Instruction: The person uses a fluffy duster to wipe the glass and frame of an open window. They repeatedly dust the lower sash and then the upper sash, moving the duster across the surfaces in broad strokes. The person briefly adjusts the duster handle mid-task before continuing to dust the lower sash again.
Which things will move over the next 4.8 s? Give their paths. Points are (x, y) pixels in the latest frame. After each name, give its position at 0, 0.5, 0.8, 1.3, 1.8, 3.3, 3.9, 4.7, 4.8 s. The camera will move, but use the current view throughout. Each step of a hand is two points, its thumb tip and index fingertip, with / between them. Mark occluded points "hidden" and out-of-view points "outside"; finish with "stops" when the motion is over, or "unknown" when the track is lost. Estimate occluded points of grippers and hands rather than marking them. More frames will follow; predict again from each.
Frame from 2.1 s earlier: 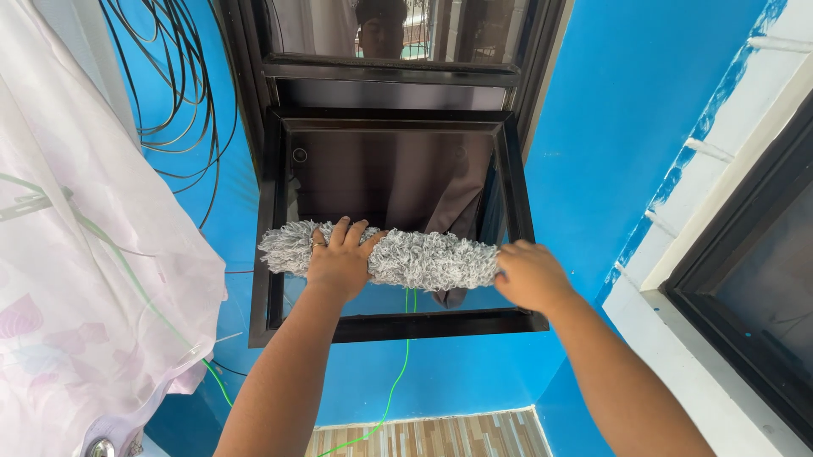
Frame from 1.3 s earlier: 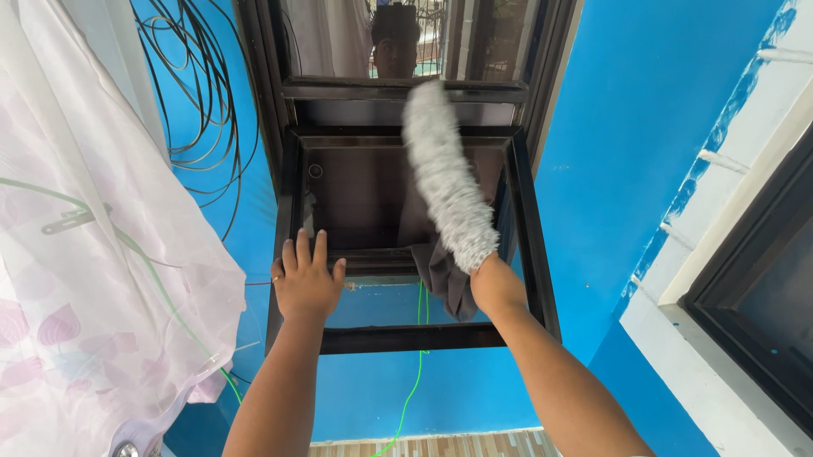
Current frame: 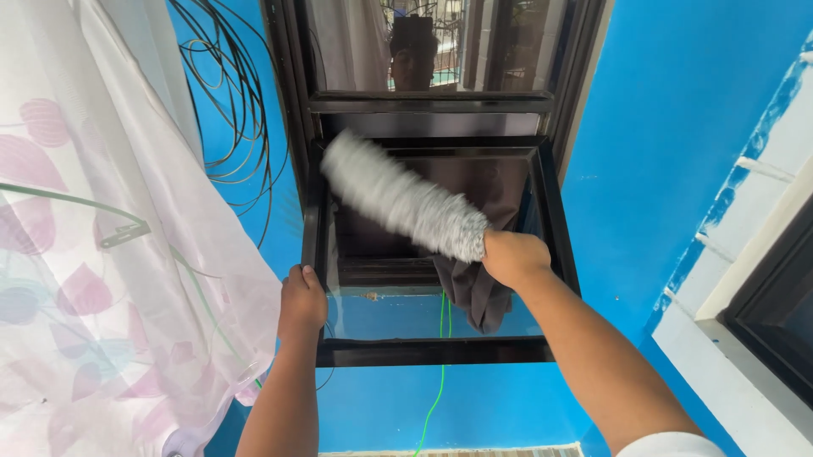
gray fluffy duster: (409, 206) (380, 200) (403, 204) (435, 286) (451, 310) (542, 268) (509, 250) (460, 258) (525, 211)
left hand: (301, 267)/(298, 270) (299, 265)/(298, 269) (282, 263)/(288, 265) (269, 272)/(289, 260) (267, 250)/(287, 254) (382, 277)/(370, 249) (353, 268)/(339, 247) (327, 273)/(296, 258) (325, 272)/(296, 258)
right hand: (492, 248)/(496, 261) (467, 240)/(469, 249) (469, 269)/(475, 273) (531, 329)/(540, 341) (563, 346)/(572, 360) (637, 344)/(639, 366) (584, 330)/(594, 348) (555, 303)/(559, 323) (544, 285)/(544, 302)

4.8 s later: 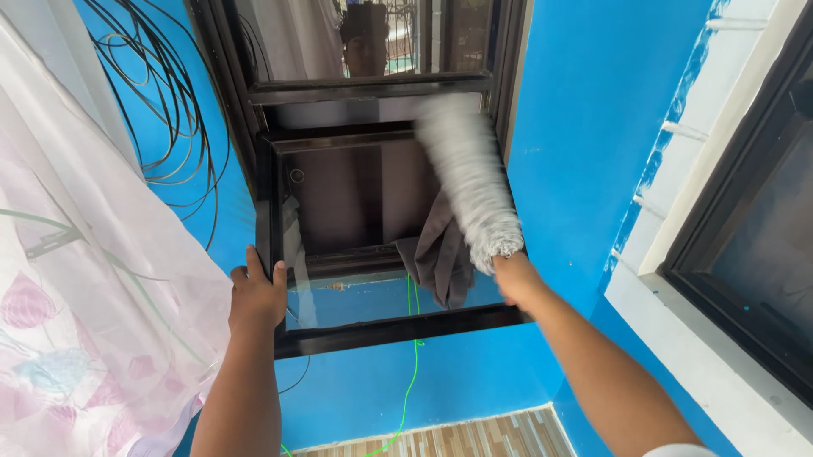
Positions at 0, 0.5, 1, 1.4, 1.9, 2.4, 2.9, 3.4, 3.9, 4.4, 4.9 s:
gray fluffy duster: (473, 187) (443, 183) (366, 223) (361, 231) (396, 184) (310, 258) (373, 253) (409, 245) (389, 329) (407, 169) (335, 198)
left hand: (277, 262)/(247, 252) (264, 263)/(245, 254) (264, 263)/(246, 255) (264, 263)/(246, 255) (262, 262)/(246, 255) (281, 269)/(249, 263) (253, 259)/(239, 252) (253, 263)/(242, 252) (252, 263)/(245, 252) (257, 262)/(245, 253) (264, 262)/(243, 258)
right hand: (495, 255)/(497, 271) (463, 257)/(461, 263) (421, 285)/(419, 293) (415, 295)/(414, 300) (390, 270)/(400, 277) (393, 289)/(401, 301) (458, 277)/(476, 293) (499, 279)/(515, 300) (477, 288)/(493, 296) (458, 231)/(461, 248) (423, 249)/(425, 265)

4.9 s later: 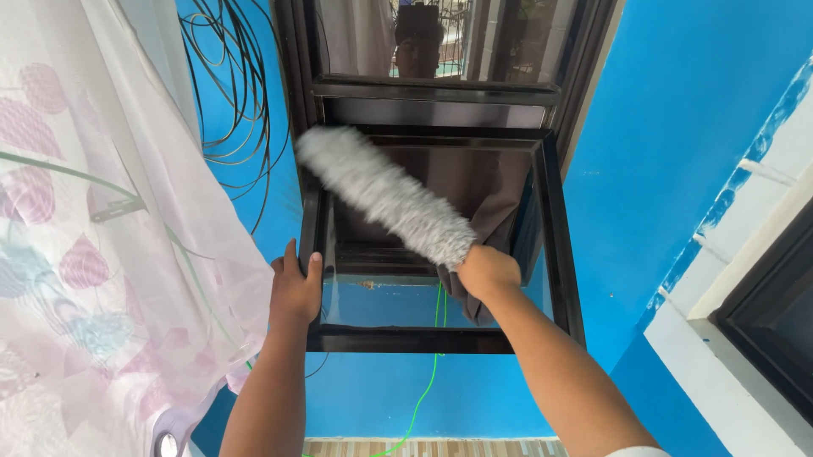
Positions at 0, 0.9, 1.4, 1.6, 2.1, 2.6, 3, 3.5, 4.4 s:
gray fluffy duster: (389, 198) (450, 195) (440, 208) (440, 208) (442, 203) (445, 194) (450, 189) (448, 184) (524, 16)
black-framed glass window sash: (433, 231) (435, 226) (435, 226) (436, 225) (436, 224) (434, 219) (435, 215) (438, 216) (425, 153)
left hand: (313, 255)/(292, 247) (319, 248)/(302, 254) (319, 249)/(303, 253) (321, 248)/(303, 253) (322, 248)/(304, 251) (325, 244)/(307, 250) (329, 241)/(311, 251) (337, 243)/(308, 235) (369, 119)/(356, 95)
right hand: (471, 262)/(471, 278) (532, 257)/(536, 274) (518, 255)/(528, 271) (519, 254)/(529, 270) (518, 251)/(528, 267) (516, 246)/(519, 261) (515, 242)/(512, 248) (515, 245)/(513, 247) (531, 127)/(520, 139)

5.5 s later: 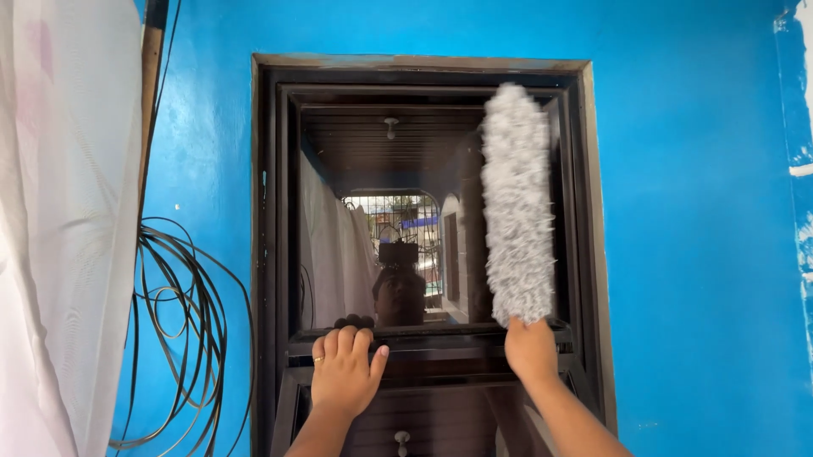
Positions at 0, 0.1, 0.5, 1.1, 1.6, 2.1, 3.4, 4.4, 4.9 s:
gray fluffy duster: (518, 209) (525, 219) (425, 244) (379, 293) (358, 219) (341, 187) (442, 179) (416, 304) (408, 342)
left hand: (383, 351)/(369, 339) (383, 352)/(368, 341) (382, 351)/(367, 335) (382, 350)/(367, 335) (372, 328)/(355, 319) (374, 328)/(355, 315) (378, 300)/(358, 282) (327, 339)/(307, 313) (332, 354)/(315, 320)
right hand: (518, 318)/(509, 331) (513, 313)/(516, 333) (517, 316)/(522, 333) (494, 341)/(489, 356) (457, 275)/(463, 290) (423, 269)/(429, 284) (484, 270)/(484, 289) (530, 323)/(544, 338) (516, 339)/(528, 349)

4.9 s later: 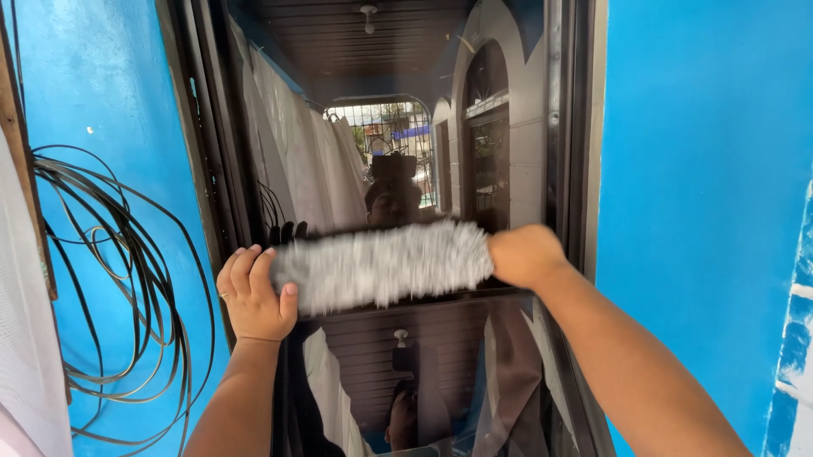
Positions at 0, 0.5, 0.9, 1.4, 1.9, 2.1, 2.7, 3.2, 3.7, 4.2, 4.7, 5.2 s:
gray fluffy duster: (381, 267) (369, 283) (376, 213) (361, 269) (370, 179) (355, 239) (456, 108) (517, 95) (475, 105) (430, 135) (426, 149) (428, 151)
left hand: (294, 288)/(272, 253) (311, 283)/(301, 246) (316, 279)/(306, 243) (313, 275)/(304, 233) (311, 266)/(301, 226) (312, 268)/(298, 233) (333, 273)/(311, 245) (329, 249)/(313, 230) stops
right hand: (495, 257)/(506, 267) (487, 267)/(496, 278) (501, 246)/(510, 263) (484, 283)/(491, 291) (482, 252)/(488, 276) (481, 261)/(489, 278) (501, 212)/(498, 236) (495, 175)/(488, 195) (480, 176)/(472, 201) (507, 226)/(510, 252) (508, 243)/(511, 263) (509, 242)/(510, 262)

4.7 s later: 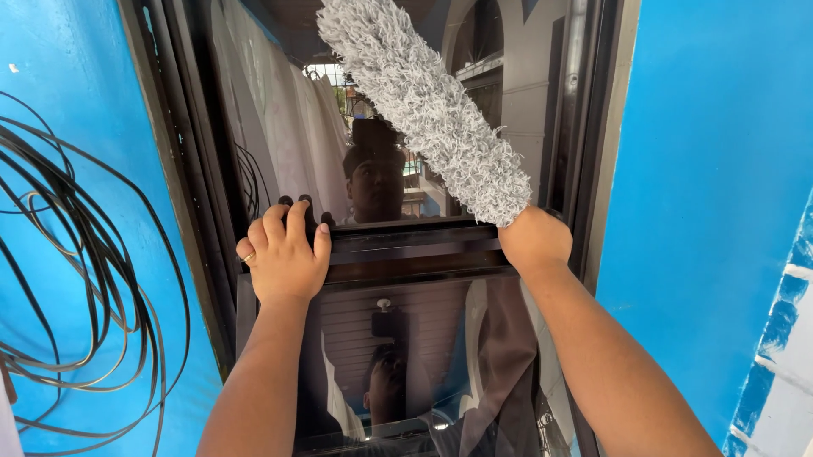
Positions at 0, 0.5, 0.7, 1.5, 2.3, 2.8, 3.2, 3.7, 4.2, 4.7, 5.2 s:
gray fluffy duster: (429, 112) (431, 115) (434, 117) (428, 120) (377, 150) (371, 148) (372, 150) (374, 151) (374, 154) (371, 172) (375, 197)
left hand: (322, 227)/(303, 206) (323, 226)/(303, 207) (323, 225)/(304, 206) (322, 226)/(305, 206) (324, 228)/(305, 207) (324, 229)/(307, 208) (324, 230)/(308, 209) (324, 230)/(309, 209) (324, 232)/(310, 210) (321, 232)/(310, 212) (319, 234)/(300, 232)
right hand: (515, 220)/(517, 241) (516, 219)/(517, 240) (514, 218)/(517, 239) (513, 219)/(516, 238) (516, 222)/(514, 236) (526, 232)/(515, 235) (525, 232)/(515, 235) (525, 232)/(516, 236) (525, 229)/(516, 231) (523, 223)/(514, 213) (528, 215)/(517, 190)

